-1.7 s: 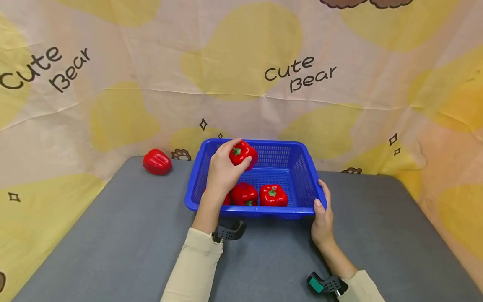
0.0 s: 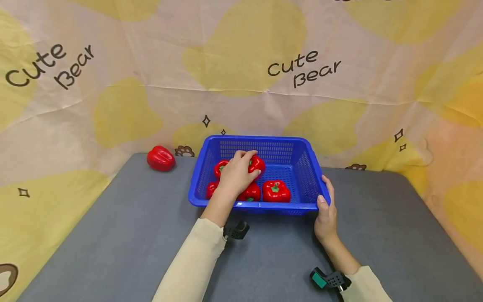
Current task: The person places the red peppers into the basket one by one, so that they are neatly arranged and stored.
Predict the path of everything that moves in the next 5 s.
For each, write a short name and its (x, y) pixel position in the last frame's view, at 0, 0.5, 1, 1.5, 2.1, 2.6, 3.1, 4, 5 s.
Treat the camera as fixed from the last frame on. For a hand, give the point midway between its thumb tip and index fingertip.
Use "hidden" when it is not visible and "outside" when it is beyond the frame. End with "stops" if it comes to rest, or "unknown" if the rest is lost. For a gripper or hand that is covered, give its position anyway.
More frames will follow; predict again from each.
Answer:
left hand: (255, 162) (257, 161) (260, 164) (260, 163) (259, 162) (257, 161) (256, 159) (213, 156) (147, 148)

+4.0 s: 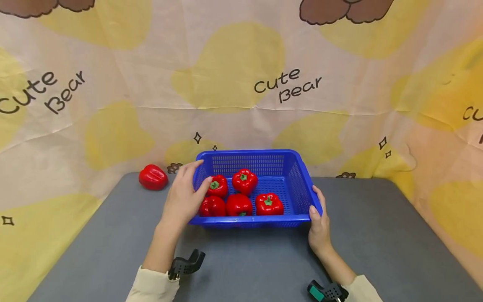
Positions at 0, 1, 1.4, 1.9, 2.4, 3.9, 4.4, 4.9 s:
red bell pepper: (153, 178) (153, 178) (153, 178) (153, 178) (153, 175) (170, 184) stops
left hand: (204, 170) (139, 166) (142, 178) (143, 185) (150, 176) (167, 184) stops

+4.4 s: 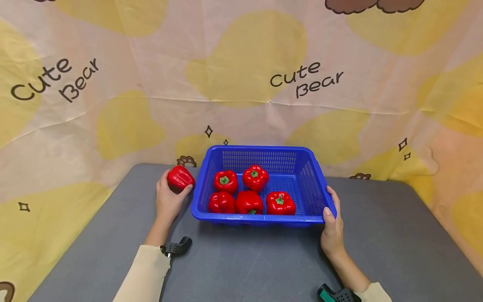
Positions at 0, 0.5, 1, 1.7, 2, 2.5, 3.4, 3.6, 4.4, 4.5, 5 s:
red bell pepper: (180, 179) (179, 179) (178, 177) (182, 179) (182, 179) (178, 177) (167, 175) (166, 173) (167, 171) (167, 170) (164, 161)
left hand: (175, 178) (173, 176) (169, 175) (169, 174) (170, 174) (165, 173) (151, 170) (151, 168) (149, 165) (149, 165) (147, 156)

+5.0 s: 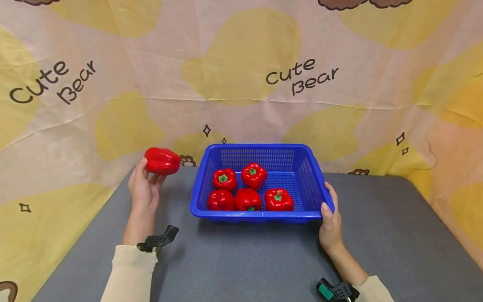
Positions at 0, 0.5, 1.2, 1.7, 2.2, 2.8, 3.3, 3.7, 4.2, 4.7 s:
red bell pepper: (162, 161) (162, 155) (164, 154) (167, 153) (172, 155) (189, 156) (192, 155) (190, 155) (181, 152) (193, 154)
left hand: (145, 156) (144, 149) (145, 148) (148, 147) (153, 148) (171, 148) (172, 147) (171, 146) (163, 146) (178, 150)

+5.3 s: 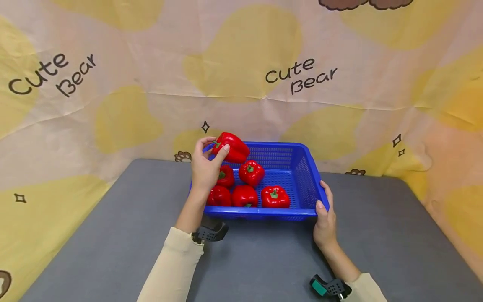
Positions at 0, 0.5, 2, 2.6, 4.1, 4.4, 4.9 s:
red bell pepper: (231, 148) (273, 145) (287, 180) (285, 180) (285, 179) (283, 174) (286, 173)
left hand: (218, 142) (264, 140) (285, 175) (283, 174) (283, 169) (282, 163) (282, 169)

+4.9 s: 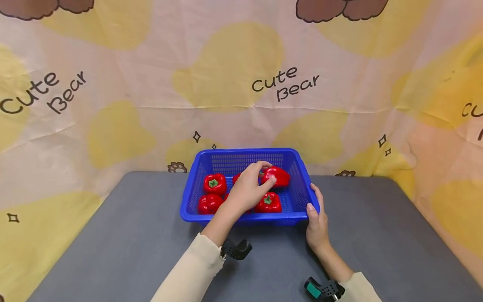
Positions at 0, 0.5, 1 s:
left hand: (271, 173) (255, 180) (231, 179)

